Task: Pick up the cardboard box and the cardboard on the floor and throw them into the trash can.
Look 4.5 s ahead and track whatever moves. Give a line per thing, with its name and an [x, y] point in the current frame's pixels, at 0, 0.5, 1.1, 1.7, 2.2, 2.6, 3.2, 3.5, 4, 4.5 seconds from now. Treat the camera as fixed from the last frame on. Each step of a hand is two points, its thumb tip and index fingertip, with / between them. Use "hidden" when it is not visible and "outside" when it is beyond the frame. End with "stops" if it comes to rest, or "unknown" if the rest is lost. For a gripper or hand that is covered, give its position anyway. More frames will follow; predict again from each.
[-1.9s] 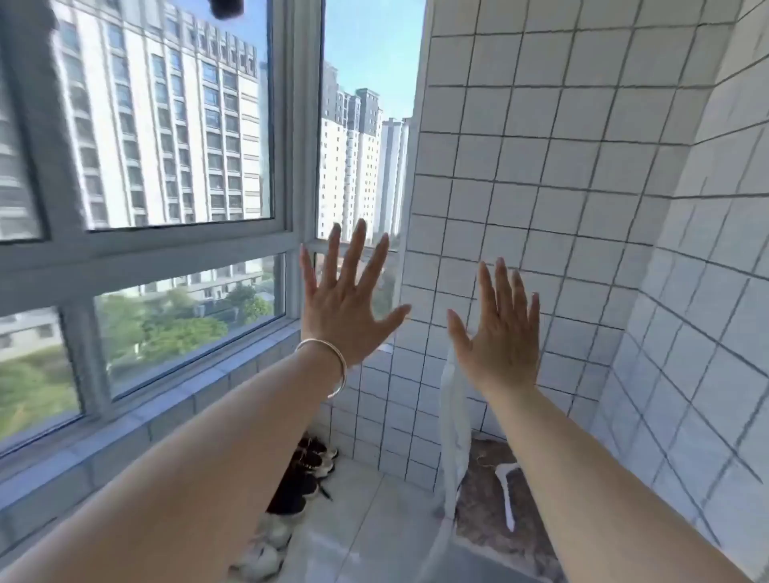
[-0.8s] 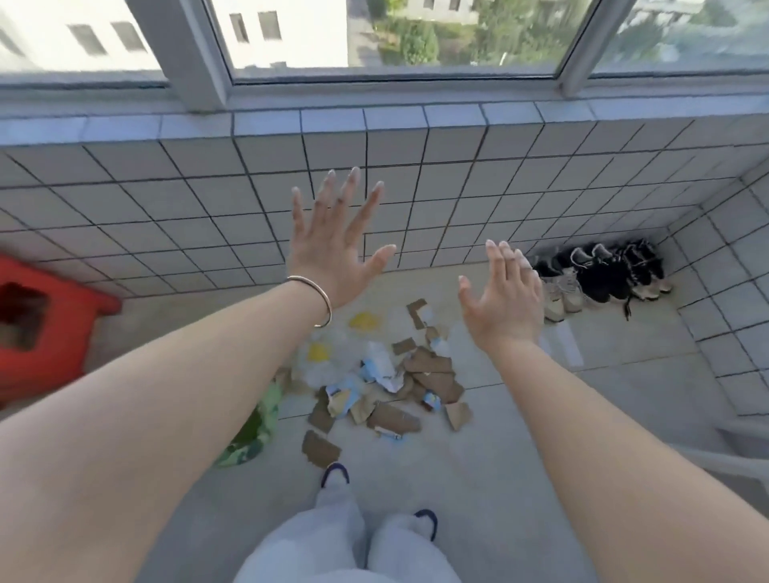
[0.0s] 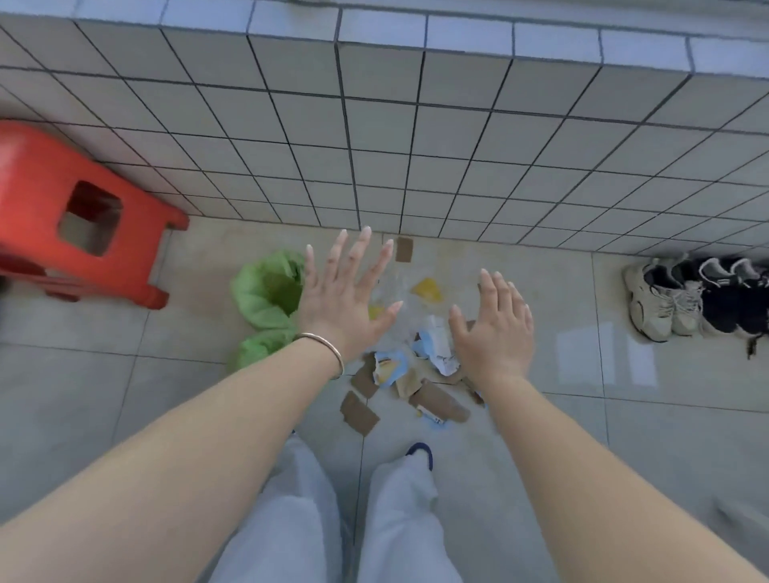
blue snack box piece with cardboard scraps: [389, 368] [389, 368] [389, 368] [389, 368] [390, 366] [396, 374] [358, 347] [287, 342] [292, 347] [297, 349]
left hand: [399, 294]/[384, 232] [339, 334]/[348, 297] [370, 374]/[374, 346] [376, 371]/[359, 361] [380, 372]/[364, 369] [386, 380]/[383, 382] [343, 352]/[338, 356] [275, 353]/[275, 354] [281, 366]/[282, 371] [289, 362]/[289, 369]
right hand: [458, 304]/[486, 268] [416, 360]/[443, 336] [414, 374]/[423, 357] [407, 372]/[418, 364] [395, 372]/[414, 370] [403, 378]/[417, 378] [371, 354]/[380, 350] [304, 349]/[302, 358] [292, 354]/[302, 354] [293, 362]/[297, 363]

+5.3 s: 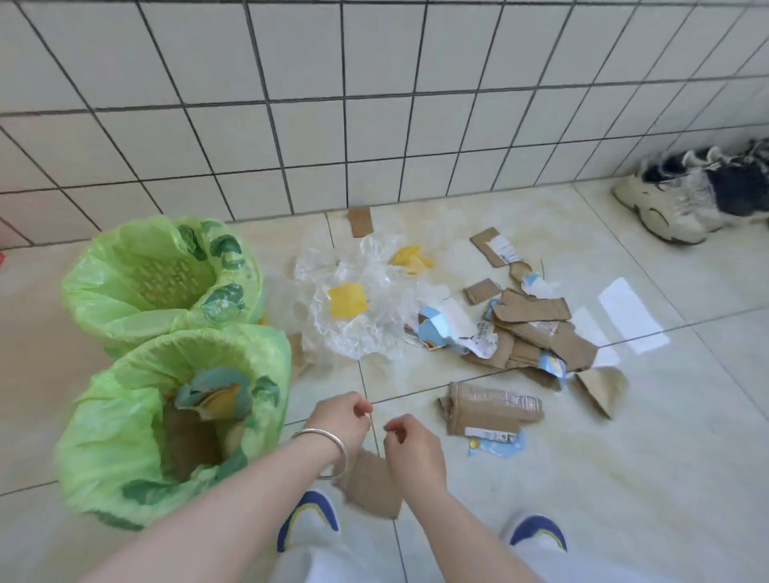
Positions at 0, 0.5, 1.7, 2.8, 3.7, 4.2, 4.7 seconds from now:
small brown cardboard piece: [371, 483] [362, 473] [377, 449] [484, 410] [551, 392] [546, 435] [520, 428]
tan paper scrap: [297, 355] [297, 355] [300, 342] [449, 409] [475, 409] [485, 413] [478, 405]
taped cardboard piece with barcode label: [490, 410] [490, 410] [490, 410] [490, 410] [529, 385] [523, 403] [506, 399]
left hand: [361, 414]/[372, 406] [332, 417]/[328, 406] [322, 365]/[310, 349] [444, 414]/[441, 395] [476, 412]/[474, 400] [481, 406]/[483, 393] [474, 406]/[469, 393]
right hand: [395, 435]/[383, 424] [375, 485]/[382, 447] [390, 456]/[396, 446] [492, 418]/[486, 399] [546, 395]/[545, 386] [539, 433]/[539, 427] [517, 422]/[526, 429]

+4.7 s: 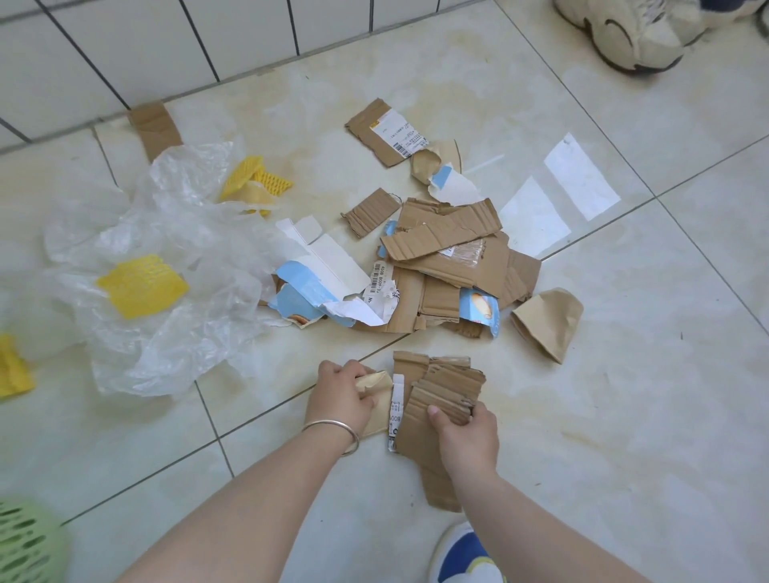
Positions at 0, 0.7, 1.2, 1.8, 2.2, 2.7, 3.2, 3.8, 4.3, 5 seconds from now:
small brown cardboard piece: [437, 412] [392, 406] outside hidden outside outside outside outside outside hidden
tan paper scrap: [374, 400] [329, 398] outside outside outside outside hidden hidden hidden hidden
taped cardboard piece with barcode label: [412, 382] [362, 366] outside hidden outside outside outside outside outside hidden
left hand: [373, 396]/[367, 374] [334, 390]/[323, 355] outside outside outside outside outside outside [275, 284]/[291, 274] [386, 210]/[388, 207]
right hand: [433, 405]/[449, 406] [383, 399]/[391, 391] outside unknown

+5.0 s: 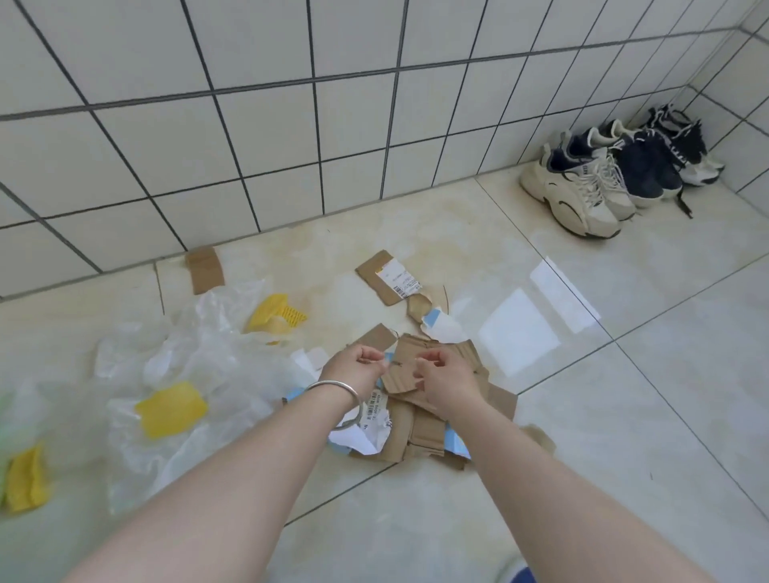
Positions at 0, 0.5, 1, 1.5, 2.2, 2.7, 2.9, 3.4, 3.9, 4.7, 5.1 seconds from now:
creased cardboard strip with stacked scraps: [415, 370] [421, 376] [427, 377] [474, 351] [509, 362] [413, 364] [402, 375] [422, 345] [444, 311] outside outside
cardboard piece with 4010 label: [421, 399] [421, 399] [421, 399] [446, 381] [424, 342] [365, 316] [367, 323] [335, 311] [335, 320] hidden hidden
left hand: [385, 361]/[386, 360] [383, 360]/[380, 353] [399, 333]/[399, 344] [437, 380]/[443, 337] [421, 346]/[414, 338] [361, 318]/[354, 315] [361, 329]/[356, 326] [332, 317]/[325, 313] [329, 331]/[325, 324] outside outside
right hand: [418, 357]/[414, 357] [440, 371]/[431, 351] [440, 375]/[442, 362] [483, 359]/[486, 370] [510, 355]/[508, 366] [420, 366]/[432, 377] [407, 378]/[417, 383] [425, 348]/[433, 353] [439, 306]/[445, 306] outside outside

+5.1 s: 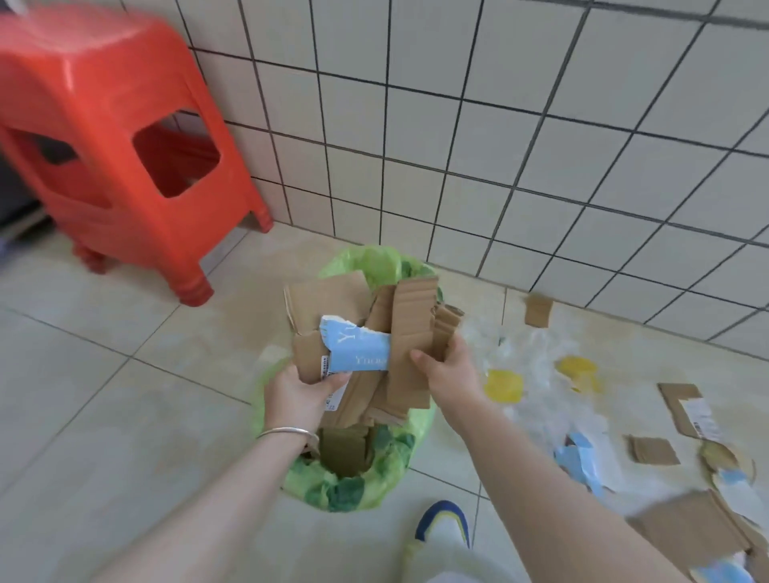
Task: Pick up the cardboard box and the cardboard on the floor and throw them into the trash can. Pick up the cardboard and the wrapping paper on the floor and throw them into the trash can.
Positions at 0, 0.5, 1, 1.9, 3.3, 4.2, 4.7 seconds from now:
creased cardboard strip with stacked scraps: [411, 343] [361, 384] [355, 384] [360, 419] hidden hidden hidden
cardboard piece with 4010 label: [327, 313] [329, 348] [324, 337] [330, 355] hidden hidden hidden
torn blue and white carton: [583, 460] [583, 460] [583, 460] [583, 460] [578, 452] [613, 463] [619, 461]
cardboard strip with white scrap: hidden hidden hidden hidden hidden [559, 440] [574, 437]
left hand: [350, 373]/[337, 368] [328, 413]/[329, 410] [322, 407]/[323, 396] [319, 412]/[289, 384] [560, 444]/[568, 435] [530, 422]/[529, 409] [563, 439]/[563, 400]
right hand: [413, 351]/[424, 330] [370, 394]/[379, 372] [365, 395]/[375, 384] [380, 402]/[382, 412] [578, 460]/[620, 451] [616, 458]/[618, 467] [620, 455]/[623, 462]

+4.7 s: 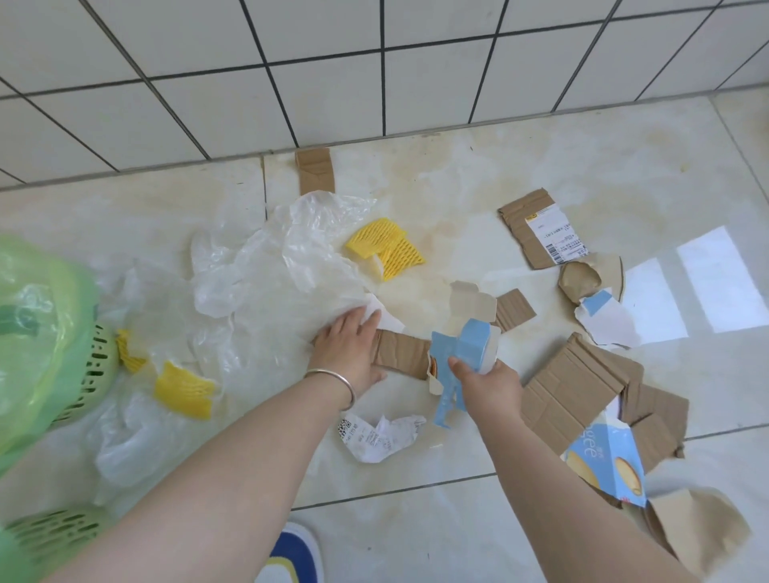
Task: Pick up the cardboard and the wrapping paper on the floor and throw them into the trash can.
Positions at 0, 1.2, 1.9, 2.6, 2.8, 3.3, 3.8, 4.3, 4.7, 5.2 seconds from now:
torn blue and white carton: [464, 353] [414, 346] [444, 356] [426, 359] [376, 345] outside outside outside outside outside
cardboard strip with white scrap: [400, 352] [355, 357] [425, 413] [405, 428] [364, 428] outside outside hidden hidden hidden
left hand: [385, 364]/[376, 304] [345, 344]/[335, 339] [382, 375]/[370, 368] [375, 372]/[392, 376] [325, 331]/[347, 347] outside outside outside outside outside
right hand: [456, 354]/[462, 362] [410, 352]/[417, 357] [436, 362]/[449, 354] [422, 369]/[424, 363] [385, 354]/[381, 346] outside outside outside outside outside

